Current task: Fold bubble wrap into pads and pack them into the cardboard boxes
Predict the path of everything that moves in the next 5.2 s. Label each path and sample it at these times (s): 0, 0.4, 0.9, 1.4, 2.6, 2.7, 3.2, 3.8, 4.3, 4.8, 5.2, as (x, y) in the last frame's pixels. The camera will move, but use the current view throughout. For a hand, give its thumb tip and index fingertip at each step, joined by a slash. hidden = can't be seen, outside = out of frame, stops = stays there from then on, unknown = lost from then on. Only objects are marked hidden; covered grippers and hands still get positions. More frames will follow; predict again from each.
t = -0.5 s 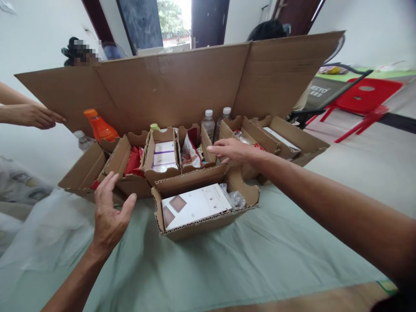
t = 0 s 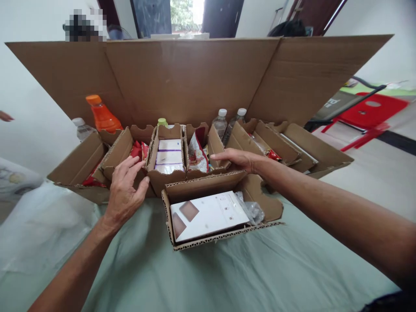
cardboard box with white carton: (218, 212) (218, 212) (239, 234) (270, 257) (266, 201) (262, 197) (240, 165) (238, 182) stops
cardboard box with dark red pouch: (203, 154) (198, 156) (199, 163) (199, 163) (199, 163) (199, 163) (199, 163) (196, 169) (203, 192) outside (190, 256)
left hand: (147, 177)/(146, 161) (145, 204)/(135, 182) (185, 271)/(180, 233) (207, 262)/(198, 233) (236, 231)/(225, 203) (234, 227)/(223, 200) (232, 228)/(221, 204) (212, 279)/(211, 249) (192, 308)/(194, 278) outside/(125, 305) (155, 304)/(150, 274)
right hand: (206, 158)/(210, 163) (212, 145)/(211, 155) (305, 204)/(261, 194) (351, 288)/(313, 255) (259, 239)/(261, 233) (255, 231)/(258, 227) (237, 186)/(243, 188) (211, 187)/(210, 188) (228, 209)/(222, 206) unknown

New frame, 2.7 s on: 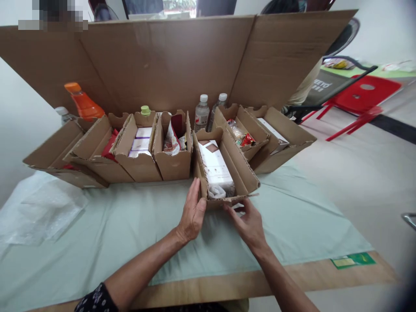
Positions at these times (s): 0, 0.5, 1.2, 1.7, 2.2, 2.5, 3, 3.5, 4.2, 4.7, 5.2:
cardboard box with white carton: (222, 170) (214, 146) (207, 134) stops
cardboard box with dark red pouch: (174, 146) (174, 146) (170, 149) (175, 169) (129, 251) (159, 218) (179, 181) (182, 178) (178, 175) stops
bubble wrap sheet: hidden hidden hidden hidden hidden hidden hidden hidden (29, 198) (29, 198) (102, 255)
left hand: (204, 199)/(199, 179) (208, 203)/(201, 184) (186, 242)/(188, 220) (167, 262)/(171, 241) (134, 288)/(112, 261) (136, 259)/(133, 239) (147, 213)/(150, 204) (145, 217)/(145, 209) (89, 225)/(93, 215) outside/(6, 191) (65, 240)/(70, 236)
right hand: (224, 203)/(230, 201) (213, 167)/(222, 170) (185, 166)/(185, 168) (196, 182)/(193, 182) outside (197, 221)/(201, 206) (203, 202)/(209, 196) (202, 205)/(209, 199) (210, 207)/(215, 201) unknown

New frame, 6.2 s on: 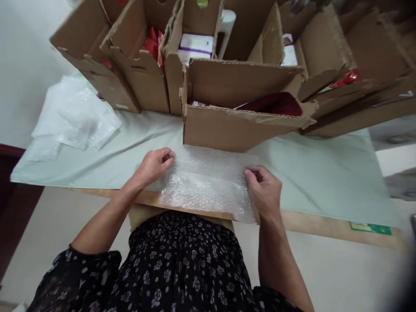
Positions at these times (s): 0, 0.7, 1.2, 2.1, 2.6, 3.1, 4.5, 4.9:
bubble wrap sheet: (208, 182) (213, 182) (209, 185) (215, 180) (211, 179) (207, 177) (215, 200) (210, 204)
left hand: (171, 159)/(174, 158) (186, 189)/(187, 169) (179, 208)/(185, 184) (176, 175)/(176, 168) (174, 177)/(172, 164) (173, 177)/(171, 163) (201, 163)/(207, 158) (200, 228)/(210, 205)
right hand: (248, 170)/(247, 168) (239, 194)/(244, 178) (240, 214)/(231, 210) (254, 181)/(260, 171) (250, 183)/(257, 171) (236, 193)/(230, 186) (223, 230)/(235, 207) (221, 232)/(215, 222)

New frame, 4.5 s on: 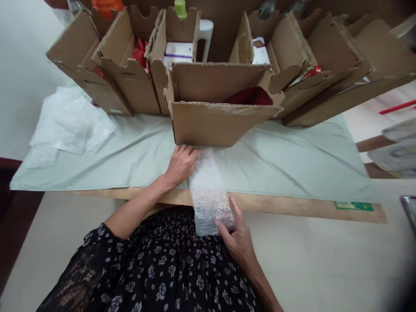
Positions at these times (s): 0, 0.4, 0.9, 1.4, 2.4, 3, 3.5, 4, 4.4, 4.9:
cardboard box with dark red pouch: (220, 104) (220, 104) (220, 104) (220, 104) (220, 104) (220, 104) (222, 97) (219, 93) (223, 91) (228, 91)
bubble wrap sheet: (209, 192) (203, 196) (199, 177) (203, 175) (202, 177) (248, 128) (248, 60) (218, 106) (227, 96) (227, 96)
left hand: (193, 158)/(198, 153) (194, 215)/(202, 194) (188, 191)/(192, 176) (194, 196)/(195, 185) (197, 184)/(200, 173) (212, 169)/(216, 130) (188, 117)/(201, 105) (187, 118)/(199, 107) (187, 117)/(198, 110) (178, 123)/(164, 84)
right hand: (217, 218)/(227, 196) (213, 218)/(209, 210) (207, 198)/(212, 178) (207, 192)/(201, 190) (208, 192)/(209, 170) (253, 159)/(247, 157) (259, 95)/(261, 100) (237, 113)/(241, 120) (251, 102)/(251, 105) (293, 75)/(268, 95)

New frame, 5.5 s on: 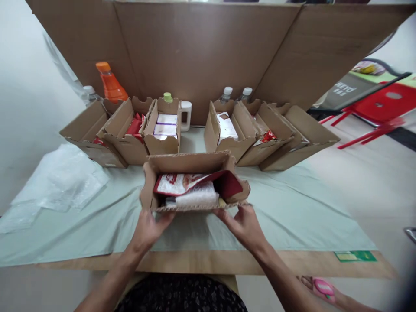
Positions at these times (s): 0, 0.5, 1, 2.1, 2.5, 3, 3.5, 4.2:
cardboard box with dark red pouch: (193, 185) (234, 178) (184, 186) (198, 161) (200, 133) (200, 130) stops
left hand: (173, 207)/(167, 193) (193, 214)/(184, 189) (179, 252)/(153, 221) (213, 234)/(197, 199) (214, 182)/(204, 158) (192, 223)/(198, 215) (188, 220)/(196, 213) (172, 206)/(171, 195)
right hand: (212, 204)/(215, 194) (252, 201)/(257, 190) (219, 174)/(213, 157) (220, 167)/(212, 163) (219, 167)/(213, 164) (209, 168)/(206, 166) (205, 142)/(204, 142) (173, 145)/(171, 144)

